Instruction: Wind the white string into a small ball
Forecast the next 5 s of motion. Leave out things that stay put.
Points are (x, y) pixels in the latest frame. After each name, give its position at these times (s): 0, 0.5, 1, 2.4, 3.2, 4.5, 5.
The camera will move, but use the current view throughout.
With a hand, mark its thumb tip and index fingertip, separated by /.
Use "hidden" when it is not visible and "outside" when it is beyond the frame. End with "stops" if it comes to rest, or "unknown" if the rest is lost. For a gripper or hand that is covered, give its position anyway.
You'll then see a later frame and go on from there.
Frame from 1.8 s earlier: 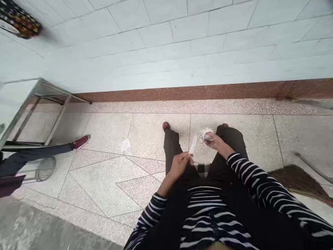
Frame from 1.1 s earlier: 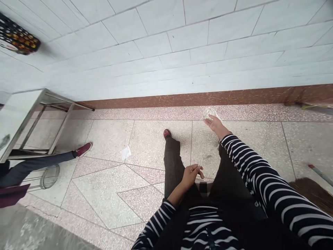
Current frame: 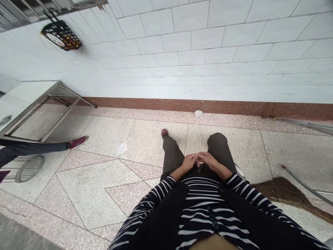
white string end bundle: (198, 156) (202, 154) (203, 158) (201, 145) (208, 141) (203, 146) (200, 148)
left hand: (200, 155)/(201, 159) (204, 161)/(202, 167) (204, 162)/(203, 169) (197, 143)/(200, 143) (205, 137)/(207, 138) (200, 140)/(201, 143) (200, 148)/(204, 149)
right hand: (194, 154)/(196, 156) (198, 148)/(201, 150) (200, 155)/(202, 158) (197, 145)/(200, 150) (205, 143)/(205, 143) (200, 147)/(200, 151) (197, 146)/(199, 153)

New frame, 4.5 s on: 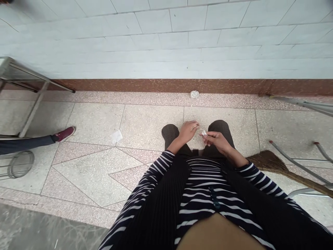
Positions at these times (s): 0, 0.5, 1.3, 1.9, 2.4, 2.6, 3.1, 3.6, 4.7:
white string end bundle: (203, 133) (200, 135) (200, 137) (204, 130) (205, 123) (199, 146) (198, 140) (202, 135) (205, 124)
left hand: (199, 127)/(200, 129) (200, 135)/(203, 134) (197, 135)/(197, 138) (197, 134)/(197, 137) (199, 139)/(197, 143) (195, 135)/(194, 138) (196, 136)/(195, 139) (198, 138)/(197, 141) unknown
right hand: (202, 136)/(200, 138) (199, 136)/(200, 141) (198, 144)/(196, 144) (202, 143)/(200, 134) (201, 139)/(199, 125) (200, 154)/(196, 147) (201, 150)/(197, 143) (202, 147)/(198, 139) (204, 137)/(198, 126)

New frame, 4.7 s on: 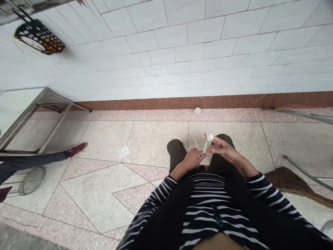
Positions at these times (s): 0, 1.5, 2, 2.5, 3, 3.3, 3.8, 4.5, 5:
white string end bundle: (210, 138) (207, 139) (209, 141) (204, 154) (203, 150) (208, 147) (208, 142) (206, 147) (207, 147)
right hand: (210, 152)/(203, 141) (206, 157)/(201, 144) (212, 157)/(203, 143) (207, 169)/(202, 161) (204, 164)/(201, 156) (211, 160)/(206, 153) (208, 146)/(206, 146) (205, 152)/(205, 152) (206, 149)/(206, 146)

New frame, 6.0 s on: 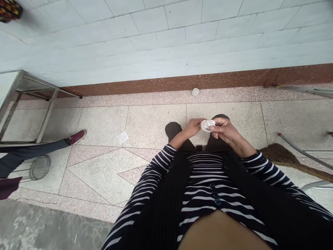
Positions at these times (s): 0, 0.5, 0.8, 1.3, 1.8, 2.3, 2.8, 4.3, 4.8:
white string end bundle: (208, 125) (205, 125) (213, 117) (206, 129) (200, 138) (200, 141) (204, 125) (198, 140) (200, 137)
left hand: (208, 122)/(207, 129) (199, 133)/(199, 135) (202, 136)/(198, 141) (200, 129)/(200, 134) (198, 132)/(200, 133) (201, 136)/(200, 139) (199, 133)/(198, 136) (197, 135)/(194, 137) (198, 132)/(200, 135)
right hand: (209, 128)/(211, 127) (203, 127)/(206, 127) (211, 120)/(211, 120) (207, 133)/(207, 130) (203, 143)/(203, 140) (200, 144)/(203, 142) (206, 129)/(207, 126) (200, 142)/(201, 141) (203, 138)/(200, 137)

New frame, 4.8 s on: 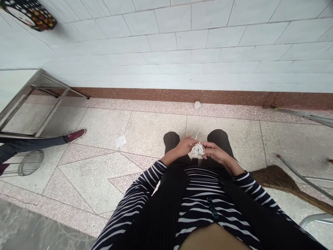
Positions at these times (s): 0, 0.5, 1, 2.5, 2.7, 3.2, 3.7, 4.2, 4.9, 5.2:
white string end bundle: (198, 149) (204, 143) (197, 154) (208, 133) (200, 149) (211, 133) (210, 142) (206, 140) (209, 135) (198, 154)
left hand: (197, 144)/(198, 147) (201, 153)/(201, 154) (194, 154)/(193, 157) (199, 148)/(198, 150) (198, 145)/(198, 148) (201, 149)/(199, 153) (202, 146)/(202, 150) (202, 149)/(200, 154) (201, 150)/(199, 155) (199, 147)/(197, 151)
right hand: (201, 151)/(198, 149) (205, 143)/(205, 145) (197, 158)/(200, 156) (207, 138)/(209, 138) (202, 149)/(202, 148) (209, 138)/(212, 138) (212, 147)/(210, 144) (205, 143)/(208, 142) (210, 140)/(210, 138) (200, 155)/(202, 154)

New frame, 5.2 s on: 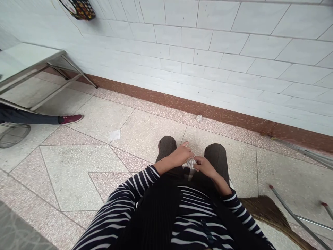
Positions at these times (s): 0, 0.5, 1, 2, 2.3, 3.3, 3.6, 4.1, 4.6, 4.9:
white string end bundle: (191, 163) (203, 149) (203, 149) (193, 162) (189, 164) (207, 150) (192, 163) (194, 157) (203, 147) (197, 159)
right hand: (194, 164)/(195, 164) (203, 151)/(205, 151) (202, 152)/(205, 153) (195, 164)/(197, 163) (191, 169)/(192, 167) (208, 150)/(208, 152) (194, 163)/(194, 162) (195, 161)/(194, 160) (202, 150)/(203, 151) (196, 163)/(199, 162)

